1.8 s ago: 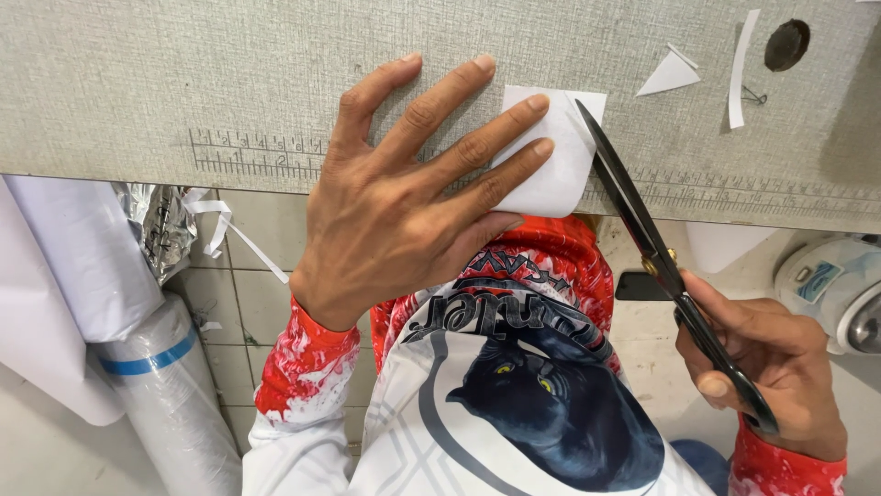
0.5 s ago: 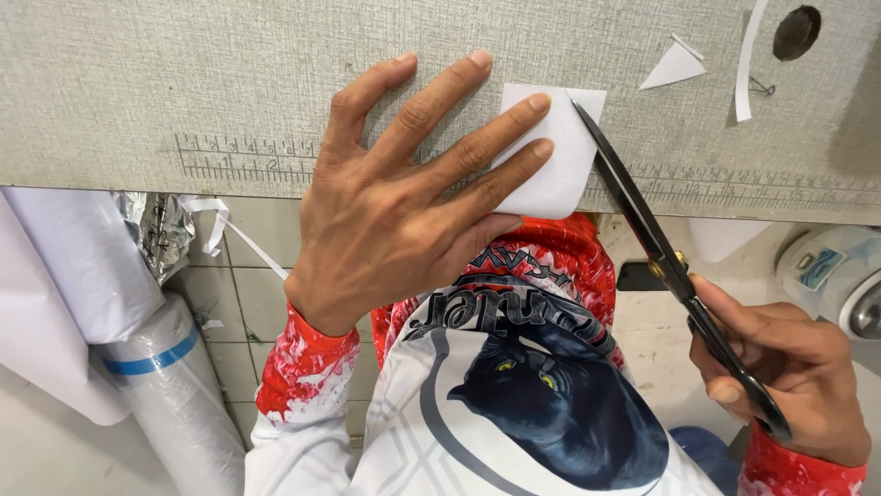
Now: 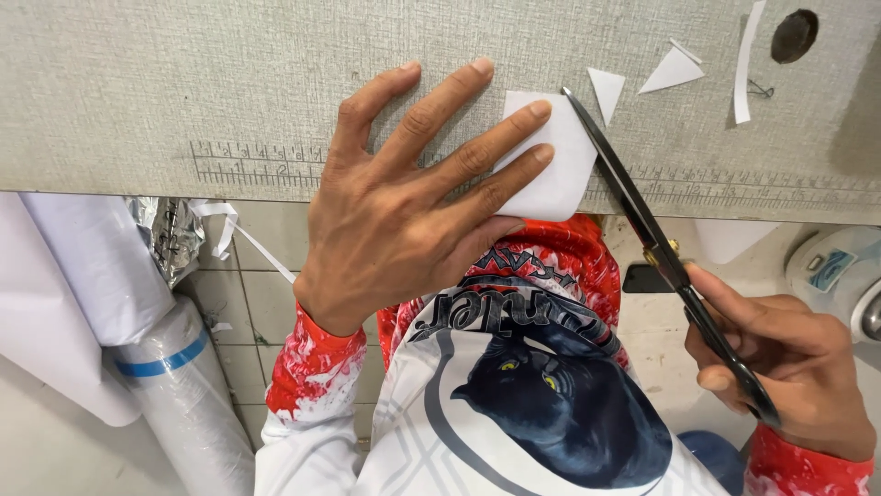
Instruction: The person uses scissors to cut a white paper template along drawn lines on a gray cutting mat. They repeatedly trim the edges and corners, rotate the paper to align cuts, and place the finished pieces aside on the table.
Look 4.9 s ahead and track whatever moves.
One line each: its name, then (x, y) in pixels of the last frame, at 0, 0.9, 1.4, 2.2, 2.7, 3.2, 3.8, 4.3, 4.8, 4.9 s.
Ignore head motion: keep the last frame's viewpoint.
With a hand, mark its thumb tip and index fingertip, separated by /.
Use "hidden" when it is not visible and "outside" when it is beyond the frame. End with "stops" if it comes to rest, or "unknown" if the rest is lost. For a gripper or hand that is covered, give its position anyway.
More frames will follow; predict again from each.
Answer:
black tailor scissors: (661, 254) (797, 192) (786, 186) (665, 312) (621, 276) (592, 245) (582, 233) (582, 230) stops
notched white paper template: (548, 154) outside outside (489, 23) (506, 57) (529, 57) (517, 55) (521, 54) stops
left hand: (539, 218)/(549, 146) (185, 101)/outside (345, 74)/(366, 0) (433, 92)/(406, 41) (469, 124)/(431, 85) (471, 132)/(434, 89) (469, 124)/(436, 86) stops
right hand: (694, 370)/(692, 264) (753, 307)/(795, 185) (748, 295)/(790, 177) (743, 427)/(683, 277) (717, 415)/(649, 255) (647, 373)/(626, 244) (628, 367)/(622, 241) (633, 363)/(621, 238) (629, 360)/(616, 234) (627, 362)/(614, 233)

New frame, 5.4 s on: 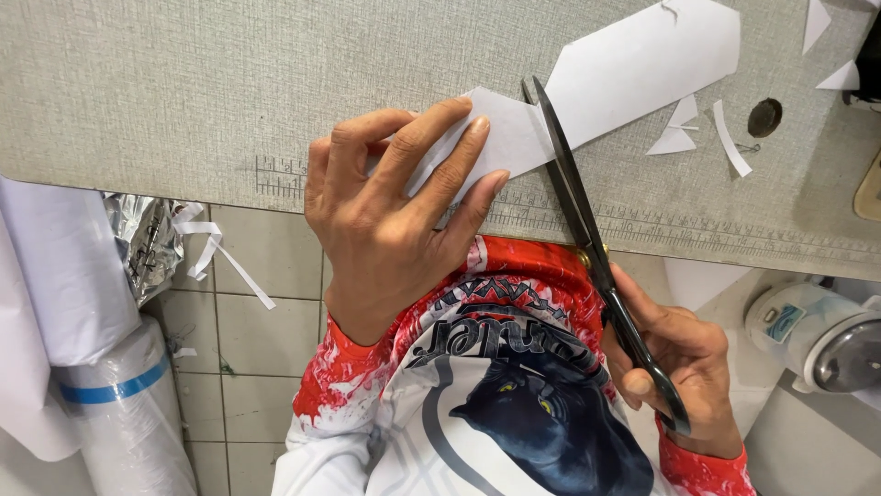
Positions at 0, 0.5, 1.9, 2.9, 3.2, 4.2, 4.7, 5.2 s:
black tailor scissors: (595, 254) (594, 257) (834, 112) (824, 91) stops
notched white paper template: (563, 112) (556, 111) (635, 92) (503, 140) (512, 175) (665, 112) (666, 105) (663, 116)
thin curved paper offcut: (728, 139) (728, 139) (728, 139) (682, 173) hidden hidden hidden hidden
left hand: (508, 162)/(483, 128) (504, 161)/(481, 128) (523, 112)/(616, 65) (469, 180)/(425, 102) (468, 203)/(468, 144) (595, 107)/(637, 64) (586, 99)/(625, 55) (585, 100)/(627, 73)
right hand: (628, 381)/(617, 268) (623, 382)/(618, 272) (837, 226)/(861, 189) (512, 303)/(590, 221) (631, 260)/(721, 169) (708, 129)/(747, 98) (723, 112)/(763, 96) (725, 115)/(761, 99)

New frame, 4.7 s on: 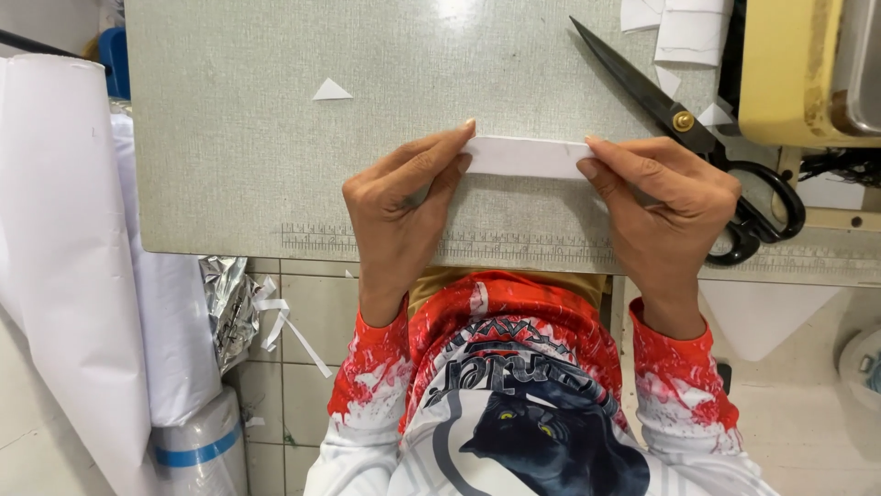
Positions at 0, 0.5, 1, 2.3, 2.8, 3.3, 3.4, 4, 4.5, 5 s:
notched white paper template: (527, 157) (528, 164) (528, 162) outside outside outside stops
long marked white paper strip: hidden hidden hidden hidden hidden hidden hidden outside (529, 72) (529, 72)
right hand: (582, 156)/(596, 142) (582, 158)/(595, 144) (583, 157)/(594, 142) outside outside outside outside outside (463, 183)/(494, 91) (463, 189)/(493, 113)

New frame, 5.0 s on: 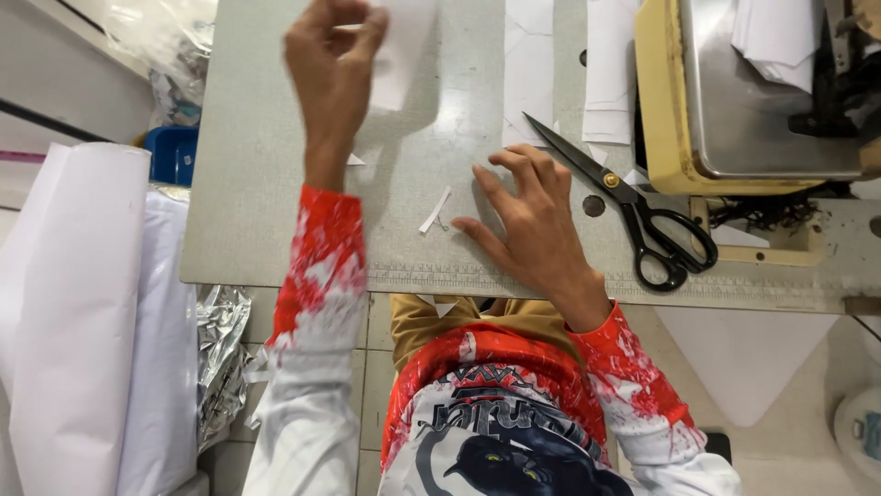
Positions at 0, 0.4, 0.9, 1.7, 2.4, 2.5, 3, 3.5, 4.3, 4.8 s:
black tailor scissors: (615, 185) (615, 185) (615, 185) (616, 182) (606, 310) (610, 336) (575, 328) (562, 321) (567, 331) (570, 335)
long marked white paper strip: (399, 52) (260, 128) (326, 178) (381, 212) stops
left hand: (382, 15)/(376, 13) (219, 173)/(163, 136) (271, 205)/(283, 187) (436, 243)/(448, 225) (481, 251)/(450, 225) stops
right hand: (454, 222)/(476, 166) (285, 291)/(288, 201) (384, 418)/(336, 319) (648, 264)/(644, 204) (657, 401)/(646, 320) (674, 417)/(643, 348) (627, 406)/(607, 345) (601, 403)/(591, 338) (603, 419)/(600, 348) (605, 424)/(604, 353)

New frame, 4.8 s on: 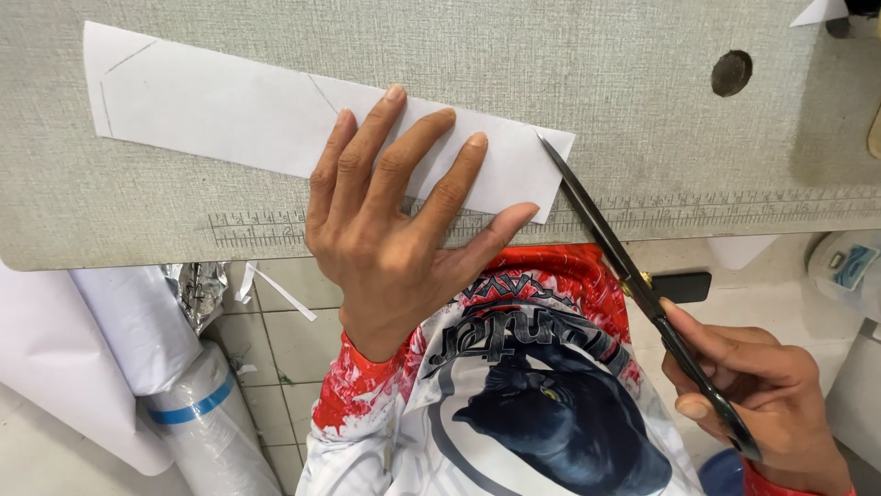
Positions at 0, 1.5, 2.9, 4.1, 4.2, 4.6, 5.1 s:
black tailor scissors: (636, 284) (679, 263) (691, 305) (669, 293) stops
long marked white paper strip: (328, 125) (345, 86) (403, 194) (439, 199) (438, 200) (442, 199) (447, 195)
left hand: (540, 194)/(484, 146) (347, 198)/(337, 155) (496, 211)/(444, 181) (514, 204)/(482, 178) stops
right hand: (674, 400)/(676, 300) (699, 358)/(706, 262) (737, 409)/(711, 312) (687, 414)/(686, 314) (685, 416)/(683, 314) (682, 415)/(685, 318) (688, 412)/(679, 315)

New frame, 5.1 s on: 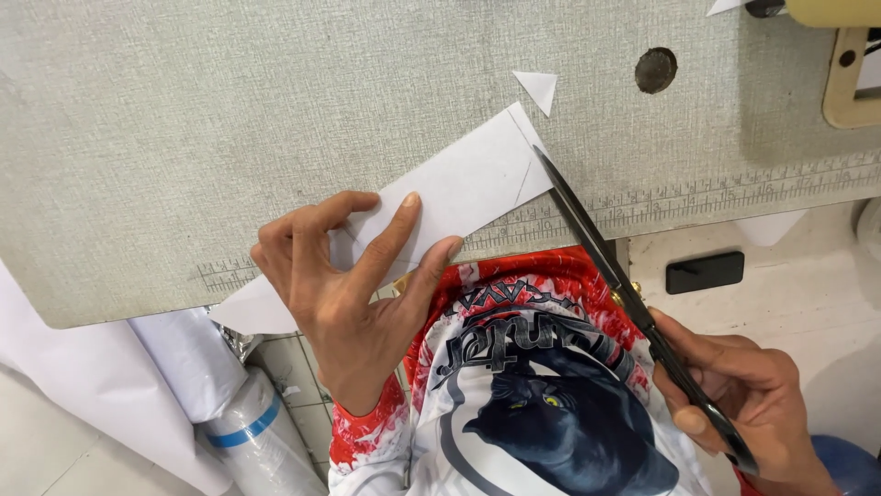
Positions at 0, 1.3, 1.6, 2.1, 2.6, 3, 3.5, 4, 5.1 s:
black tailor scissors: (628, 293) (613, 272) (611, 268) (606, 264) (687, 233) (688, 231) (685, 228) (652, 264) (583, 321)
long marked white paper strip: (385, 227) (387, 232) (387, 232) (388, 234) (307, 144) (308, 153) (307, 205) (285, 168) (394, 193)
left hand: (454, 228)/(418, 204) (457, 233)/(420, 207) (456, 233)/(420, 207) (456, 234)/(422, 211) (370, 228)/(398, 173) (310, 186)/(303, 129) (318, 236)/(310, 187) (322, 195)/(310, 161) (411, 247)/(374, 217)
right hand: (668, 409)/(658, 310) (649, 389)/(649, 290) (646, 394)/(649, 290) (643, 387)/(648, 287) (691, 349)/(717, 247) (701, 343)/(719, 242) (698, 340)/(713, 235) (693, 372)/(696, 272) (663, 426)/(618, 327)

